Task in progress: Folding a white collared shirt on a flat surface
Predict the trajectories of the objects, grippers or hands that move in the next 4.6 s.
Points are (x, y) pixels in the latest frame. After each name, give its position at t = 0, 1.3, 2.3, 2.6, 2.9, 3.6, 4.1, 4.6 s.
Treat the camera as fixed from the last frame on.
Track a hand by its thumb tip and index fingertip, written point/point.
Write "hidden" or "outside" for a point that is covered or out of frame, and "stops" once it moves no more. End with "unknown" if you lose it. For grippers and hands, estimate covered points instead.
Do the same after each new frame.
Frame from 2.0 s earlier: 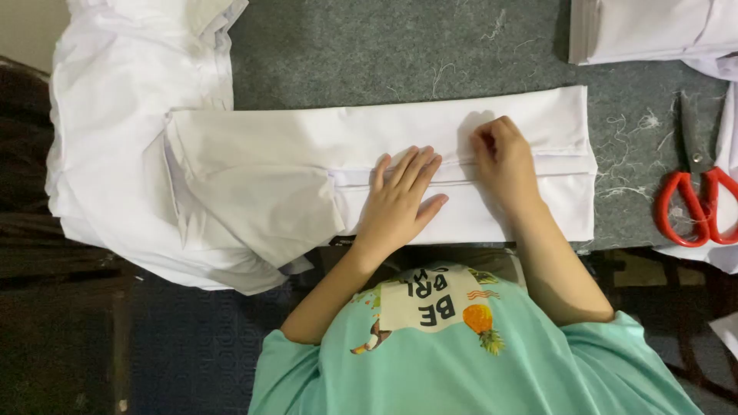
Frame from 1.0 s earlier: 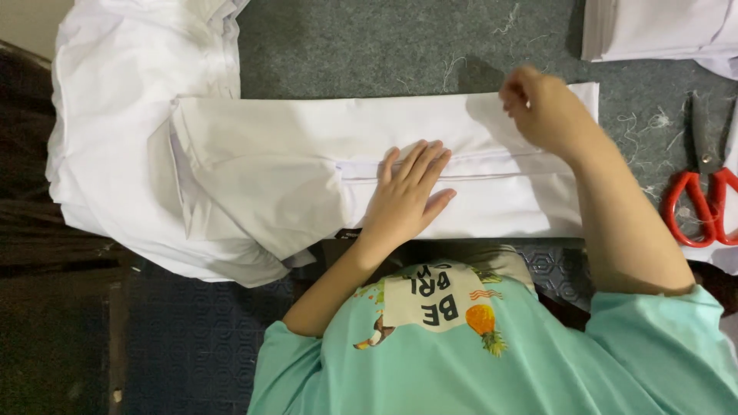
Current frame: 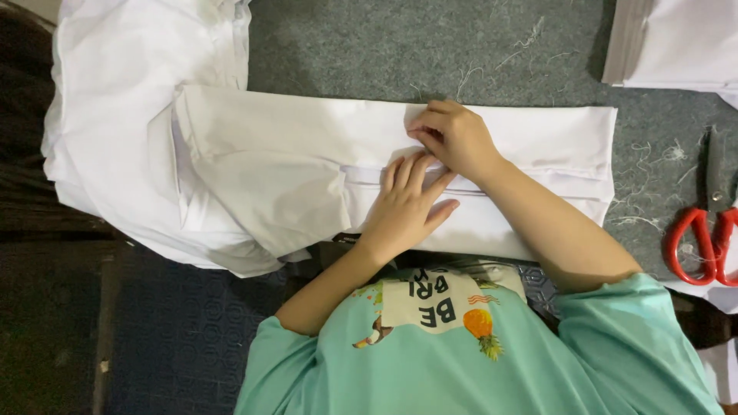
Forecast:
left hand: (456, 204)/(454, 172) (151, 95)/(155, 115) (172, 88)/(181, 132) (184, 95)/(188, 121) (181, 101)/(180, 102) (175, 114)/(178, 89) (183, 116)/(181, 82) (175, 92)/(177, 81)
right hand: (416, 136)/(412, 129) (548, 101)/(559, 107) (550, 94)/(558, 102) stops

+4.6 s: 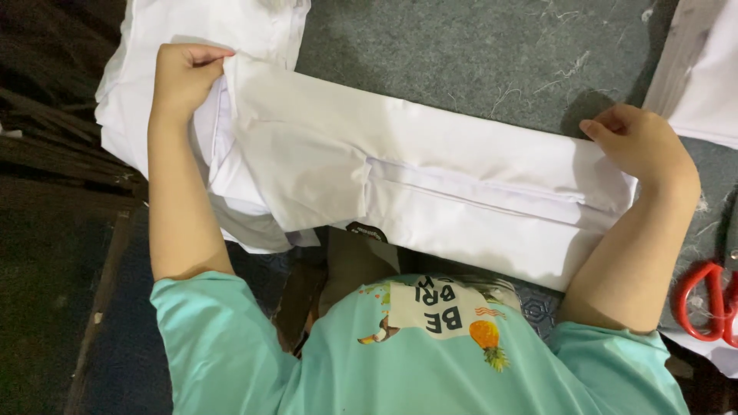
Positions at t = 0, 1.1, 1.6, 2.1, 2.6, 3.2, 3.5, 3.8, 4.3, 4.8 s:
left hand: (229, 62)/(234, 52) (219, 58)/(224, 51) (238, 41)/(241, 45) (229, 49)/(229, 31) (234, 57)/(214, 51) (233, 63)/(234, 69) (234, 64)/(237, 61) (266, 71)/(265, 60) (275, 29)/(275, 37) unknown
right hand: (587, 124)/(594, 134) (655, 189)/(657, 194) (632, 153)/(637, 179) (638, 159)/(644, 170) (644, 157)/(649, 170) (646, 157)/(651, 167) (642, 155)/(651, 165) (661, 166)/(661, 176) (654, 167)/(648, 179) (644, 164)/(652, 163)

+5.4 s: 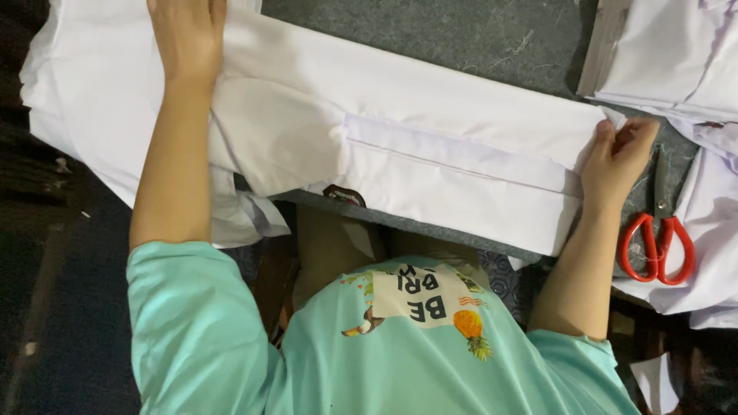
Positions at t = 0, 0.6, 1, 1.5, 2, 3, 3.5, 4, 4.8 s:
white collared shirt with chest badge: (392, 135) (385, 139) (414, 148) (412, 150) (412, 151) (415, 150) (414, 151) (411, 150) (407, 152)
left hand: (219, 2)/(205, 15) (178, 120)/(148, 110) (213, 141)/(179, 128) (263, 127)/(245, 124) (245, 123)/(232, 103) (258, 29)/(246, 52) (263, 49)/(250, 38) (275, 211)/(303, 168) (275, 116)/(274, 119)
right hand: (610, 125)/(622, 132) (555, 226)/(566, 224) (584, 224)/(591, 226) (595, 189)/(600, 164) (599, 182)/(595, 177) (621, 123)/(623, 126) (613, 125)/(624, 125) (410, 187)/(381, 159) (376, 134)/(383, 140)

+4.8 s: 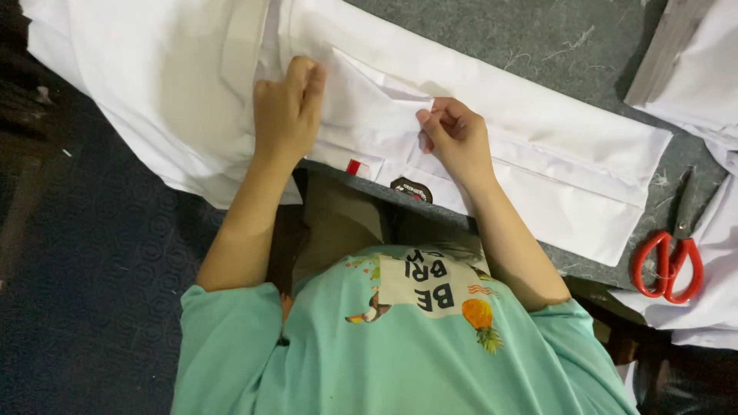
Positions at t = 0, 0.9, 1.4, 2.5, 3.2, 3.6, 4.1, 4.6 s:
white collared shirt with chest badge: (457, 136) (466, 134) (466, 133) (473, 126) (468, 132) stops
left hand: (326, 74)/(318, 78) (335, 52)/(323, 41) (338, 63)/(327, 46) (343, 43)/(344, 36) (386, 116)/(373, 67) (388, 117)/(378, 72) (388, 116)/(379, 74) (325, 72)/(298, 38)
right hand: (424, 112)/(430, 120) (438, 96)/(444, 92) (382, 143)/(373, 110) (383, 147)/(372, 114) (390, 67)/(377, 58) (380, 53)/(375, 60) (456, 6)/outside (647, 136)/(655, 133)

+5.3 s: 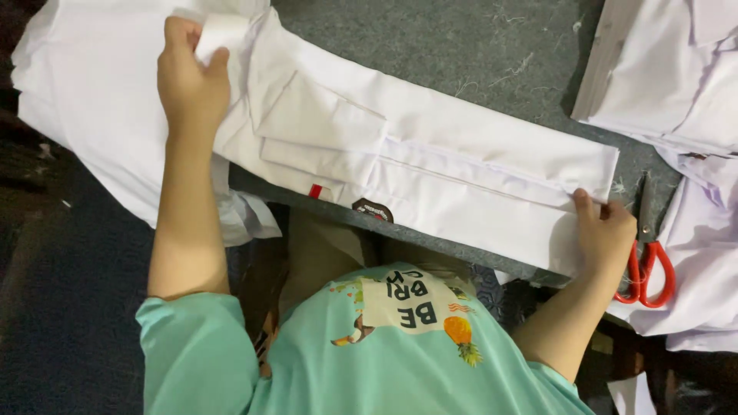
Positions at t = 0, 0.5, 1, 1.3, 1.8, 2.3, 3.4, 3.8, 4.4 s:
white collared shirt with chest badge: (416, 156) (412, 88) (416, 94) (417, 91) (424, 92) (425, 100) (420, 102) (426, 100) (412, 94)
left hand: (219, 51)/(200, 35) (344, 4)/outside (448, 264)/(493, 233) (469, 254)/(500, 251) (483, 207)/(510, 195) (489, 194)/(506, 185) (533, 218)/(559, 204) (517, 174)/(540, 156) (486, 119)/(500, 112)
right hand: (581, 193)/(586, 210) (539, 227)/(542, 233) (535, 219)/(545, 202) (529, 224)/(530, 216) (535, 234)/(545, 213) (538, 233)/(538, 221) (567, 197)/(571, 181) (581, 189)/(579, 180) (562, 188)/(578, 183)

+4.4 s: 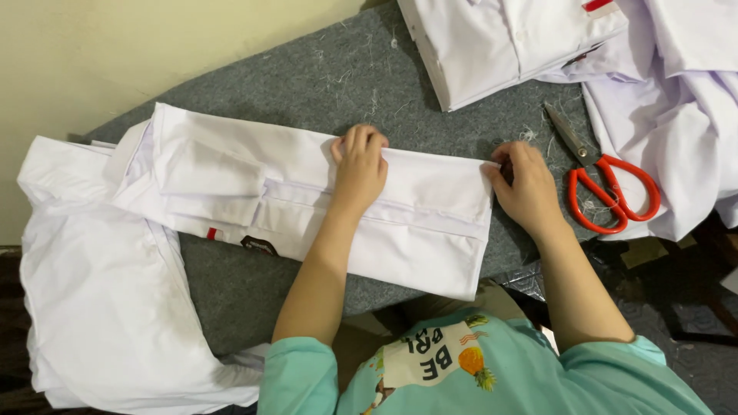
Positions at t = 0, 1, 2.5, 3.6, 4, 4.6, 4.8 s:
white collared shirt with chest badge: (304, 197) (310, 203) (310, 203) (322, 227) (325, 229) (328, 220) (327, 207)
left hand: (385, 162)/(390, 151) (489, 303)/(479, 244) (463, 293)/(475, 265) (444, 348)/(462, 321) (445, 382)/(458, 336) (367, 306)/(367, 287) (341, 285)/(353, 274)
right hand: (487, 172)/(496, 160) (481, 221)/(482, 186) (505, 211)/(502, 174) (501, 226)/(486, 219) (504, 242)/(467, 248) (416, 216)/(418, 216) (403, 201)/(414, 202)

